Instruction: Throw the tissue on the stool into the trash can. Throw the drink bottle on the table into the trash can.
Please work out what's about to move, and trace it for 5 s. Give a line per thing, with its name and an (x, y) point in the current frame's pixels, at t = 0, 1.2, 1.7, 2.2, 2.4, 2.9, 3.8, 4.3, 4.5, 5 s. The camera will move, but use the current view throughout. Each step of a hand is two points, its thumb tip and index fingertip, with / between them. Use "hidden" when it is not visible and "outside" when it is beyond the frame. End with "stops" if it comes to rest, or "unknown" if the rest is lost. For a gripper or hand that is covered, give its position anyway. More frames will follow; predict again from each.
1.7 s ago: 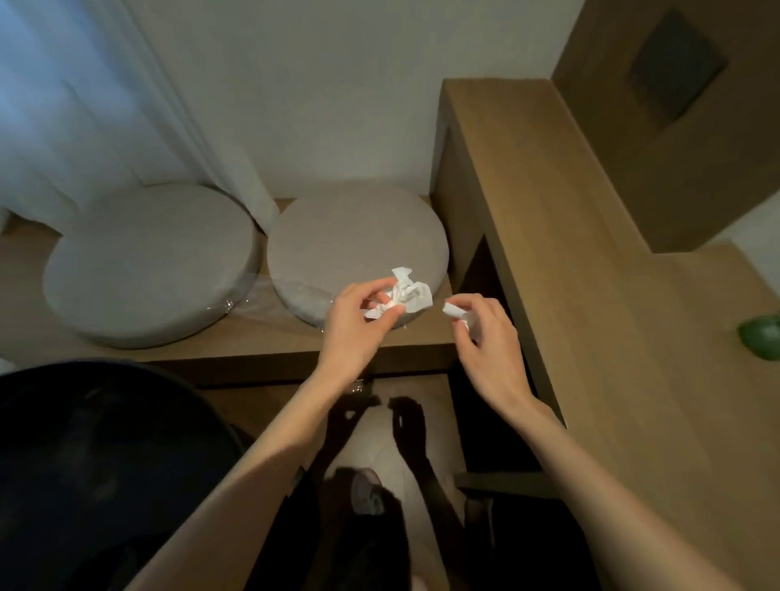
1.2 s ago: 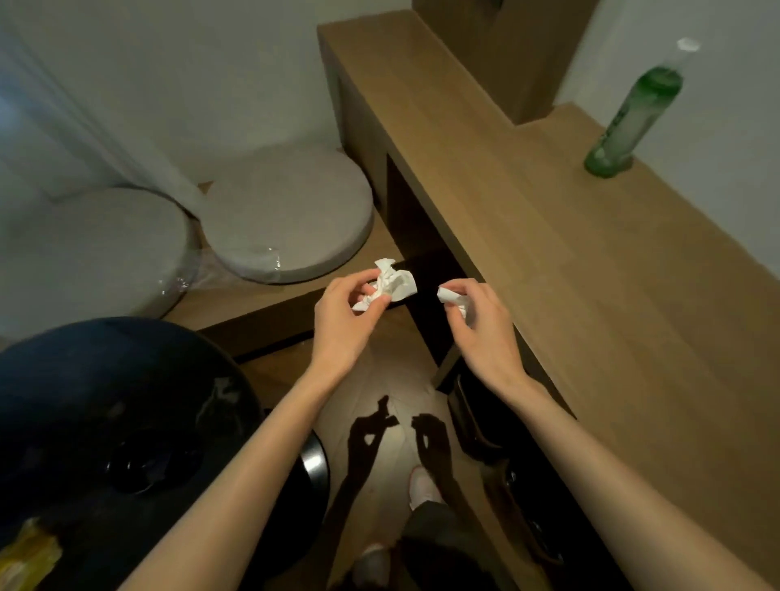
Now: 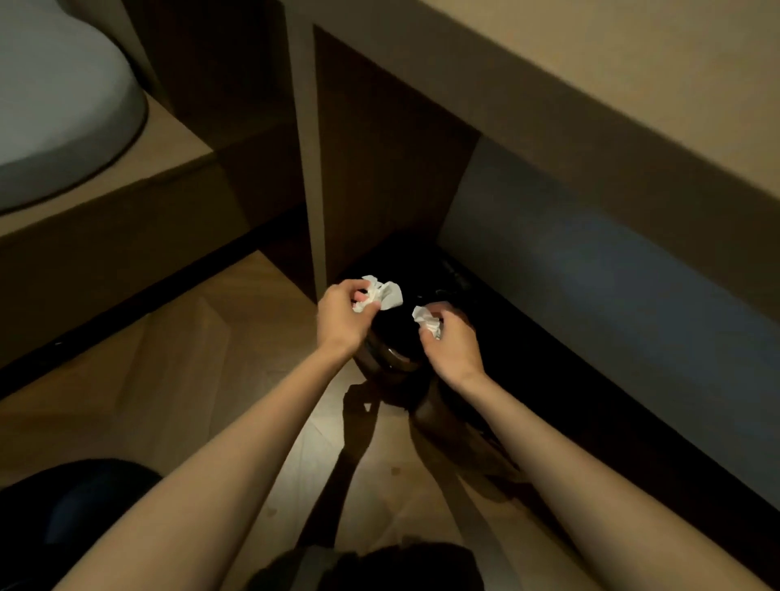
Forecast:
left hand: (377, 301)/(369, 283) (368, 307)/(365, 283) (278, 299)/(280, 272) unknown
right hand: (425, 324)/(424, 306) (399, 319)/(395, 302) (345, 298)/(336, 275) unknown

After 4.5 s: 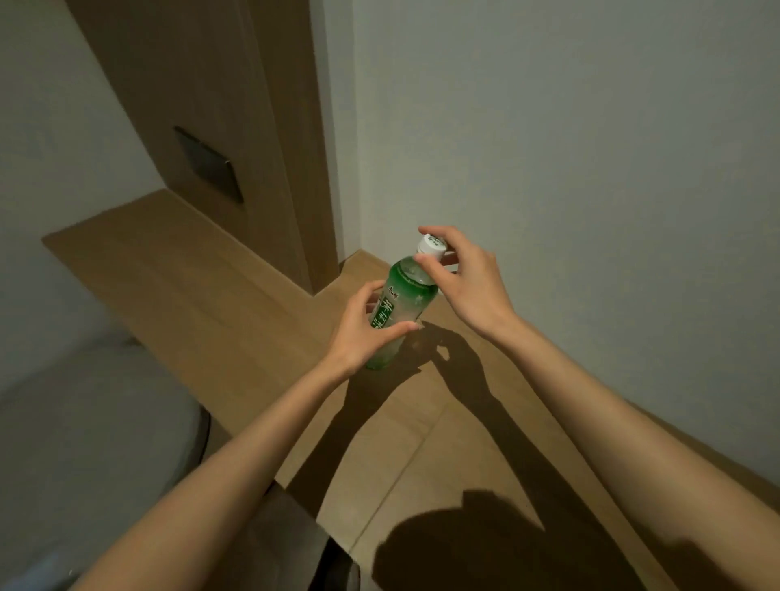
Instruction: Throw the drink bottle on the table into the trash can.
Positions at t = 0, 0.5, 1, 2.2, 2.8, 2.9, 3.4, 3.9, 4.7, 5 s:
green drink bottle: (401, 305) (387, 546) outside outside outside stops
left hand: (418, 324)/(392, 283) outside/(372, 561) outside outside outside outside outside outside outside outside
right hand: (418, 251)/(419, 226) (437, 553)/(418, 485) outside outside outside outside outside outside outside outside

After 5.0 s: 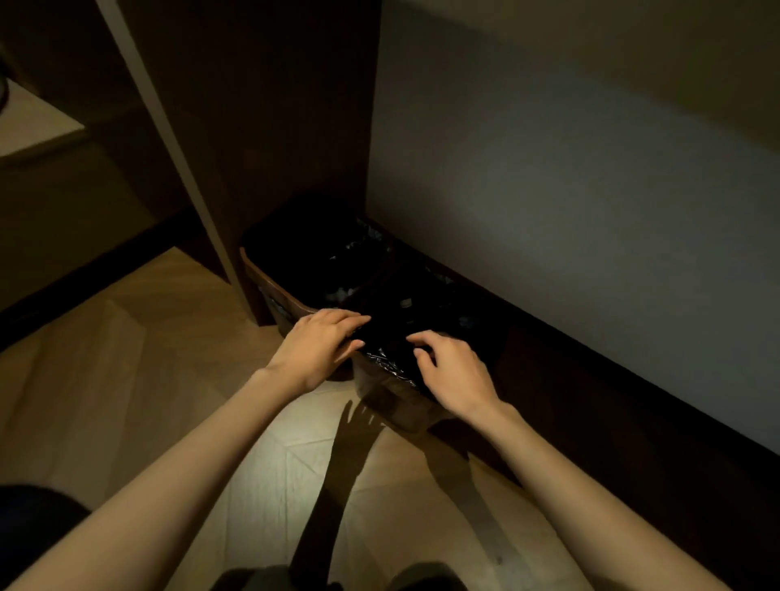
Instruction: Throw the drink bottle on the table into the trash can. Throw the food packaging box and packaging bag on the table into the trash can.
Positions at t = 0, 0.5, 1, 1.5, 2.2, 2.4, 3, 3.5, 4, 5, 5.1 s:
yellow snack wrapper: hidden hidden hidden hidden hidden hidden hidden hidden hidden (213, 201) (228, 209)
left hand: (363, 340)/(368, 312) (117, 200)/(149, 124) unknown
right hand: (416, 346)/(407, 332) (240, 140)/(217, 125) unknown

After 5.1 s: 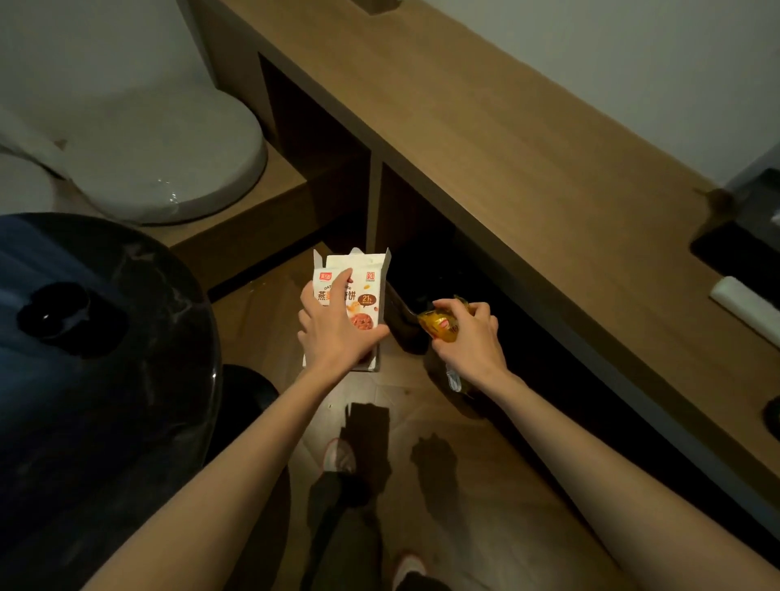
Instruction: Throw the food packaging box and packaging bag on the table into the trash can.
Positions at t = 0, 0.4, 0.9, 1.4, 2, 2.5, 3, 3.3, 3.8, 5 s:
white cookie box: (349, 308) (364, 274) (384, 289) (375, 288) (407, 287) (446, 280) (432, 281) (421, 300) stops
yellow snack wrapper: (440, 324) (422, 290) (422, 289) (423, 275) hidden hidden hidden hidden hidden hidden
left hand: (385, 323)/(345, 269) (389, 286)/(360, 253) (400, 301)/(386, 271) (388, 300)/(374, 271) (415, 304)/(398, 267) (417, 301)/(413, 281) (415, 309)/(411, 296) (410, 309)/(412, 298) (408, 300)/(409, 289) (279, 192)/(258, 160)
right hand: (433, 335)/(438, 297) (419, 299)/(424, 273) (423, 295)/(422, 274) (420, 279)/(426, 260) (410, 274)/(413, 268) (470, 259)/(471, 265) (455, 266)/(456, 270) (432, 286)/(431, 282) (428, 287)/(427, 281) (343, 180)/(328, 164)

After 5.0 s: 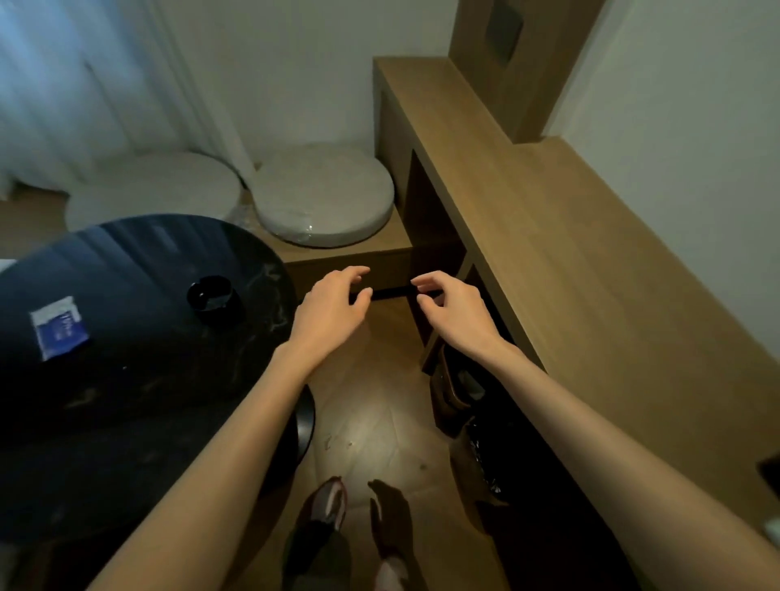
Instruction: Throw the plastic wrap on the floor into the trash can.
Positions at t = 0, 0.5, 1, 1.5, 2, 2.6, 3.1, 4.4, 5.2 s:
crumpled clear plastic wrap: (278, 224) (278, 224) (278, 224) (278, 224) (278, 224) (278, 224) (265, 205) (366, 268) (364, 313)
left hand: (370, 285)/(367, 257) (200, 255)/(192, 221) (152, 166)/(141, 140) (242, 135)/(223, 123) (240, 150)/(220, 142) (257, 209)/(240, 195) (273, 211)/(254, 185) (338, 264)/(333, 263) (341, 315)/(333, 303)
right hand: (418, 291)/(413, 274) (276, 237)/(268, 217) (219, 152)/(209, 138) (280, 142)/(273, 134) (273, 156)/(265, 147) (281, 224)/(266, 205) (273, 195)/(271, 197) (367, 253)/(368, 253) (364, 305)/(364, 301)

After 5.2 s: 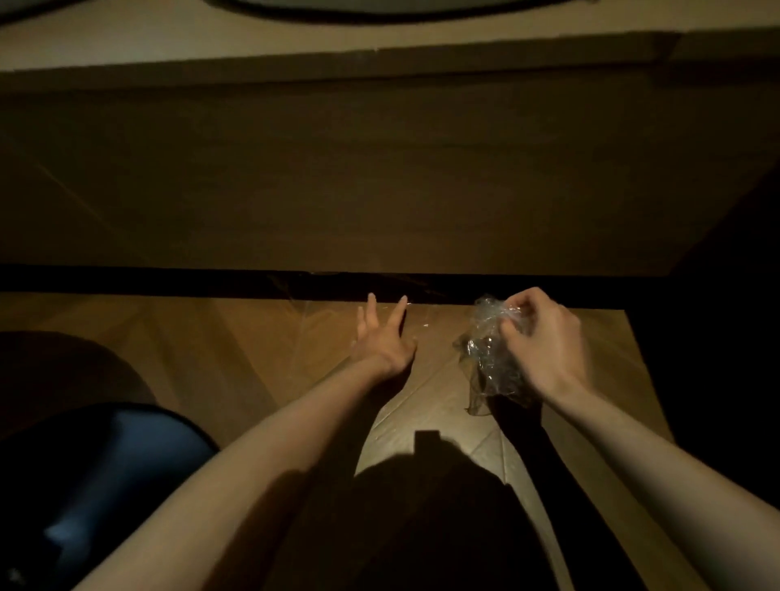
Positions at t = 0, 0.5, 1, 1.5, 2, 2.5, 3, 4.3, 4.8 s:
crumpled clear plastic wrap: (494, 347) (507, 351) (512, 359) (550, 318) hidden hidden hidden hidden hidden
clear plastic wrap strip: (390, 323) (406, 343) (404, 341) (386, 310) hidden hidden hidden hidden hidden
left hand: (418, 335)/(403, 294) (439, 363)/(422, 349) (432, 367)/(419, 318) (390, 324)/(437, 296) unknown
right hand: (502, 319)/(503, 305) (513, 326)/(516, 312) (519, 333)/(520, 319) (582, 260)/(581, 250) unknown

